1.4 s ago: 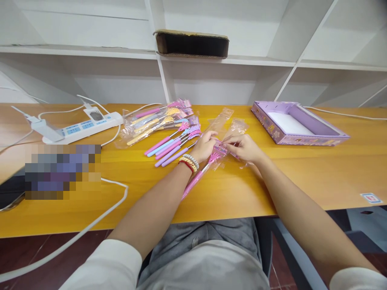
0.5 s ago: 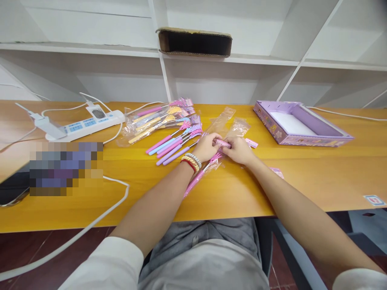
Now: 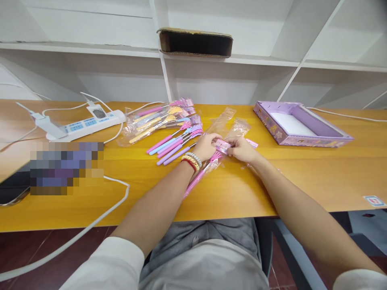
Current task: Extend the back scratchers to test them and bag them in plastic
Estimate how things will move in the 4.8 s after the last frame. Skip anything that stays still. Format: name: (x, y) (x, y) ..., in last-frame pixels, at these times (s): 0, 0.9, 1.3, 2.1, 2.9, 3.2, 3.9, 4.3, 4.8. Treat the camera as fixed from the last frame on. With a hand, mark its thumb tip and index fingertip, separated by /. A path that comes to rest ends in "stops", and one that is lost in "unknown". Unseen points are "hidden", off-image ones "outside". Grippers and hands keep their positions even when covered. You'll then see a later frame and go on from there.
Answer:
pink back scratcher in clear plastic bag: (203, 172) (195, 174) (193, 174) (200, 182) (212, 177) (215, 173) (204, 146) (198, 129) (171, 109)
left hand: (214, 145)/(222, 140) (203, 108)/(209, 103) (200, 163)/(205, 159) (172, 233)/(189, 236) (212, 216)/(197, 189) (217, 215)/(201, 202) (172, 151)/(166, 150) (160, 124)/(156, 120) (145, 109)/(140, 108)
right hand: (229, 152)/(223, 151) (223, 151)/(222, 151) (223, 150)/(221, 150) (221, 151)/(216, 149) (223, 145)/(221, 147) (224, 139)/(225, 140) (230, 136)/(233, 136) (227, 133)/(230, 131) (196, 104)/(201, 106)

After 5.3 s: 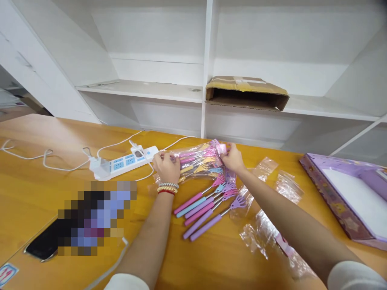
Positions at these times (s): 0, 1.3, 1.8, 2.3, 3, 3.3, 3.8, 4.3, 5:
pink back scratcher in clear plastic bag: (196, 154) (198, 153) (204, 152) (197, 161) stops
purple telescopic back scratcher: (216, 218) (216, 218) (216, 218) (216, 218) (216, 218) (216, 218) (225, 215) (250, 220) (262, 229)
left hand: (176, 156)/(173, 156) (185, 159)/(185, 155) (192, 157)/(192, 155) (222, 191)/(223, 186) (236, 221)/(232, 196) (236, 220)/(231, 196) (226, 215)/(222, 205) (242, 218)/(238, 210) (253, 227)/(243, 219)
right hand: (222, 154)/(225, 143) (227, 165)/(230, 147) (276, 196)/(275, 184) (270, 213)/(266, 205) (280, 216)/(274, 203) (283, 214)/(278, 203) (282, 215)/(276, 205) (280, 223)/(273, 212) (294, 218)/(287, 221)

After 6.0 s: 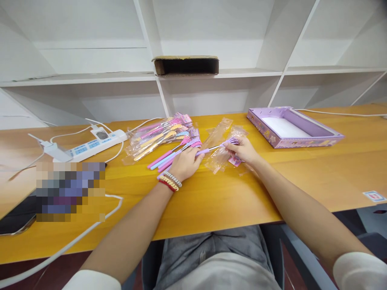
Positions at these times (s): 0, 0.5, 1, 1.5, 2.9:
purple telescopic back scratcher: (211, 149) (210, 151) (212, 151) (216, 142) (217, 134)
left hand: (203, 155)/(201, 153) (205, 156)/(202, 158) (208, 157)/(204, 158) (194, 151)/(193, 153) (158, 139)/(159, 137)
right hand: (224, 144)/(227, 148) (223, 143)/(226, 150) (226, 138)/(226, 145) (253, 120)/(252, 130) unknown

